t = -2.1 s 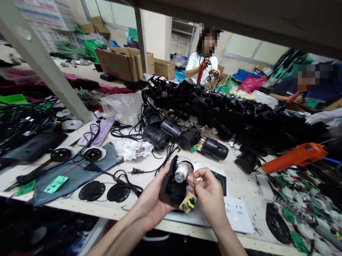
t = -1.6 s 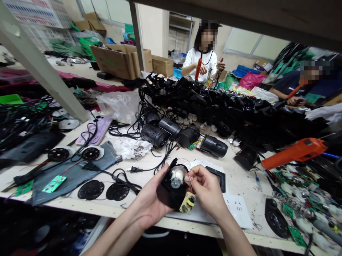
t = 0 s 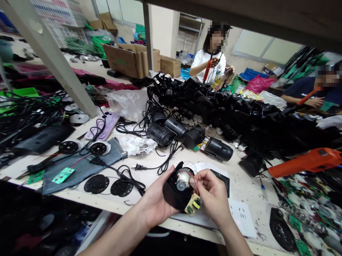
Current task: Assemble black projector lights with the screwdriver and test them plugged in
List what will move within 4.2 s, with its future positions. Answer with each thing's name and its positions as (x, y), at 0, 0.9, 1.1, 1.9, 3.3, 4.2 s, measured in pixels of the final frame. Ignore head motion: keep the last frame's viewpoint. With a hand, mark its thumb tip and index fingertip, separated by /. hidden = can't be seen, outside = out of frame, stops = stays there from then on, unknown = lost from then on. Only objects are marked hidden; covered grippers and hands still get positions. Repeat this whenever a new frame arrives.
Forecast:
black projector light body with motor, circuit board and cord: (178, 187) (181, 188) (181, 186) (185, 187) (182, 187) (181, 178)
left hand: (176, 167)/(188, 175) (180, 168)/(191, 176) (179, 167)/(190, 174) (179, 166)/(190, 174) (182, 167)/(189, 172) (178, 161)/(188, 167)
right hand: (192, 178)/(194, 183) (191, 181)/(195, 184) (194, 177)/(194, 180) (198, 180)/(199, 184) (194, 181)/(188, 183) (209, 170)/(202, 162)

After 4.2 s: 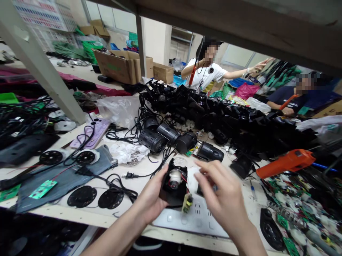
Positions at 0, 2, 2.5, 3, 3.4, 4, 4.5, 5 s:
black projector light body with motor, circuit board and cord: (174, 184) (164, 181) (161, 177) (160, 177) (154, 168) (150, 171) (147, 168) (150, 169)
left hand: (171, 167)/(181, 172) (165, 169)/(162, 159) (163, 181)/(156, 160) (162, 179)/(156, 162) (156, 161)/(156, 156) (151, 160)/(152, 164) (152, 159)/(151, 157) (157, 162)/(154, 153)
right hand: (200, 175)/(193, 167) (177, 170)/(172, 172) (167, 180)/(165, 172) (166, 181)/(164, 170) (170, 170)/(173, 159) (168, 198)/(161, 191) (167, 189)/(165, 185) (169, 192)/(148, 185)

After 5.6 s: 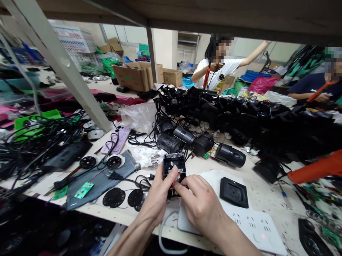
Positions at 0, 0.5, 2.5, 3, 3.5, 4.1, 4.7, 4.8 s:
black projector light body with motor, circuit board and cord: (174, 173) (178, 173) hidden (154, 163) (159, 163) (160, 163) stops
left hand: (179, 165)/(175, 158) (178, 163)/(179, 165) unknown
right hand: (186, 189)/(173, 188) (183, 193)/(171, 186) (165, 177)/(167, 175) (171, 182)/(172, 176) (175, 180)/(169, 176) (179, 179)/(171, 174) (180, 181)/(175, 176) (181, 182)/(175, 177)

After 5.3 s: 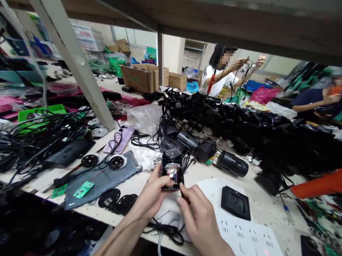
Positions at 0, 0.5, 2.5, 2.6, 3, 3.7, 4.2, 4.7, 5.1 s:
black projector light body with motor, circuit board and cord: (172, 171) (181, 182) (179, 188) (179, 187) (175, 185) (176, 186) (173, 197) (174, 195) (175, 194)
black projector cover with bracket: (269, 181) (269, 181) hidden hidden (237, 205) (239, 208) (179, 181) stops
left hand: (172, 182)/(172, 167) (182, 199)/(184, 173) (175, 174)/(185, 180) (175, 176)/(185, 180) (172, 176)/(181, 180) (170, 174)/(182, 181) (166, 172)/(180, 177) (166, 171)/(183, 177) (165, 170)/(183, 176)
right hand: (183, 199)/(176, 188) (187, 188)/(172, 179) unknown

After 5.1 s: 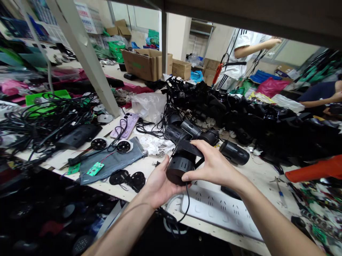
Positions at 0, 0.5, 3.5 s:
black projector light body with motor, circuit board and cord: (179, 175) (179, 173) (225, 242)
black projector cover with bracket: (183, 161) (184, 161) (221, 225)
left hand: (170, 155)/(187, 160) (170, 154)/(187, 161) (226, 245)/(220, 213)
right hand: (183, 177)/(186, 147) (184, 177)/(186, 147) (274, 219)/(278, 224)

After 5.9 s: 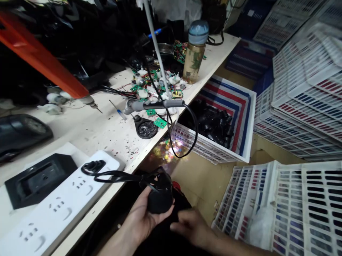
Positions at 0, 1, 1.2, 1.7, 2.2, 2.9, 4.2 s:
black projector light body with motor, circuit board and cord: (160, 192) (160, 191) (160, 192) (158, 205) (160, 207) (163, 209) (165, 207)
black projector cover with bracket: (159, 183) (160, 183) (160, 184) (156, 192) (158, 193) (161, 194) (163, 192)
left hand: (157, 187)/(163, 186) (159, 185)/(161, 182) (159, 187)/(162, 183) (156, 194)/(162, 196) unknown
right hand: (167, 225)/(184, 231) (196, 224)/(196, 224) (199, 221)/(197, 219) (195, 225)/(194, 219) (187, 207)/(185, 207) (168, 209)/(166, 178) (170, 210)/(168, 182)

